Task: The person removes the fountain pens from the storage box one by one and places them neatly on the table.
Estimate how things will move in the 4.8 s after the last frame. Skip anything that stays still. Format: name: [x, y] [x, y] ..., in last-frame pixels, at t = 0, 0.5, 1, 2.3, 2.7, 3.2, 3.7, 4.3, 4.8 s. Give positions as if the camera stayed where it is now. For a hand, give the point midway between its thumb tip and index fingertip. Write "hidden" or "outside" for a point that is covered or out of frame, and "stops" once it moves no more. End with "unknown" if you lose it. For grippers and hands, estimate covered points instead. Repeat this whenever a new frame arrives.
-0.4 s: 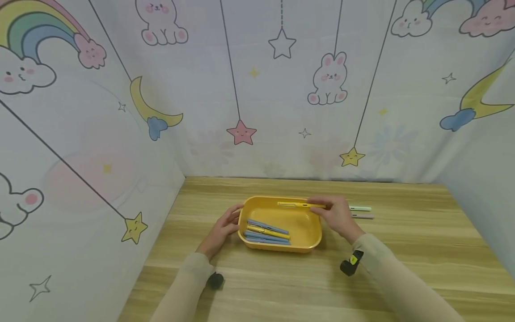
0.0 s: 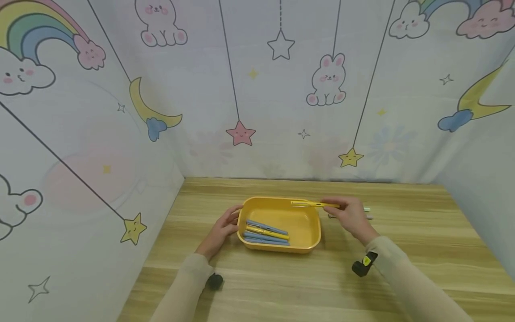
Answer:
yellow fountain pen: [315, 204] [331, 209] [350, 210] [356, 224] [355, 225] [356, 224] [356, 223] [350, 224] [350, 224]
right hand: [316, 202] [332, 206] [348, 208] [353, 223] [352, 224] [353, 223] [352, 224] [351, 218] [339, 206]

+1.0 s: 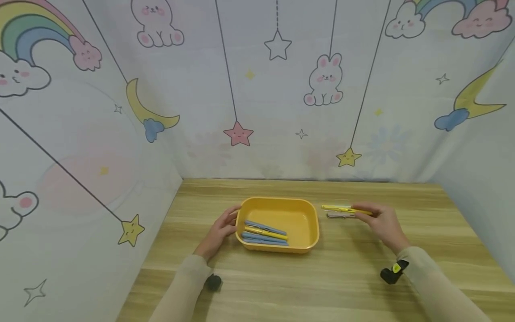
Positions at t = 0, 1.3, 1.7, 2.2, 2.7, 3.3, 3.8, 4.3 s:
yellow fountain pen: [347, 210] [352, 223] [352, 224] [353, 223] [353, 223] [347, 224] stops
right hand: [346, 208] [351, 222] [350, 223] [351, 223] [350, 223] [350, 217] [337, 206] [315, 198]

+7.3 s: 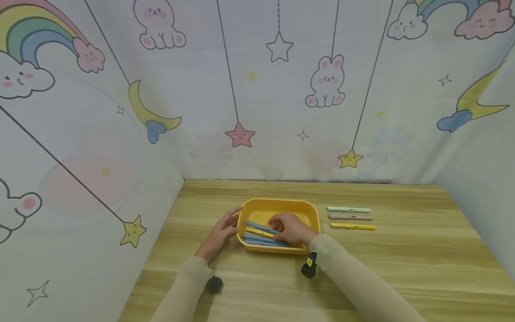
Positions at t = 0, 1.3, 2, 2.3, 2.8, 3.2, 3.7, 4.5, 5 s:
blue fountain pen: [266, 228] [269, 227] [271, 221] [272, 218] [277, 216] [292, 209] [309, 206] [338, 205] [357, 210]
right hand: [266, 230] [267, 228] [271, 219] [274, 216] [280, 215] [295, 209] [311, 205] [340, 205] [360, 210]

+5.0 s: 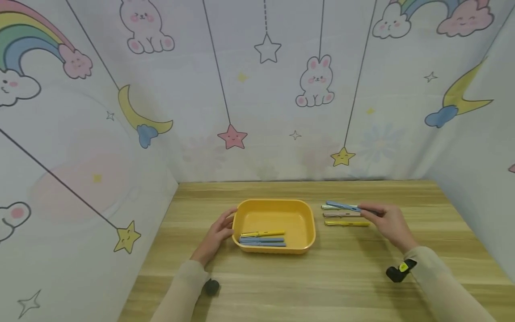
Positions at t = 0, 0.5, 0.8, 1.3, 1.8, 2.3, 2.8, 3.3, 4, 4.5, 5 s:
blue fountain pen: [350, 207] [352, 216] [351, 225] [346, 231] [345, 233] [346, 233] [347, 233] [346, 234] [346, 235] [344, 235] [335, 238]
right hand: [353, 208] [357, 218] [354, 224] [352, 230] [351, 231] [351, 230] [350, 231] [350, 231] [350, 231] [350, 231] [342, 218]

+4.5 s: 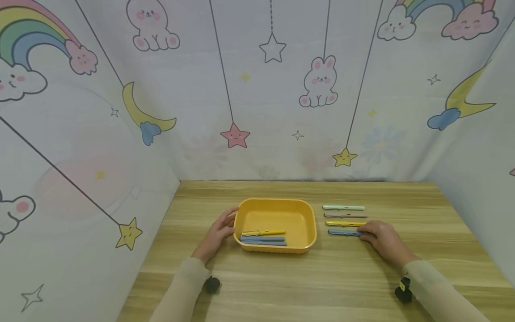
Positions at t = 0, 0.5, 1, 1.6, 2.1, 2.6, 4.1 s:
right hand: [351, 231] [344, 219] [328, 210] [308, 205] [289, 205] [279, 207] [267, 228]

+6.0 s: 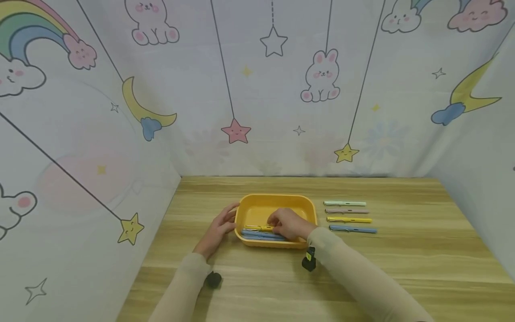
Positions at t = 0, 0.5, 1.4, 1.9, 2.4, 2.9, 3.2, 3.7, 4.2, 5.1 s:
yellow fountain pen: [266, 228] [268, 225] [273, 217] [280, 214] [297, 207] [314, 208] [322, 210] [337, 214] [348, 221] [354, 237]
right hand: [265, 226] [268, 223] [274, 215] [281, 212] [299, 206] [314, 207] [322, 209] [335, 213] [347, 220] [354, 235]

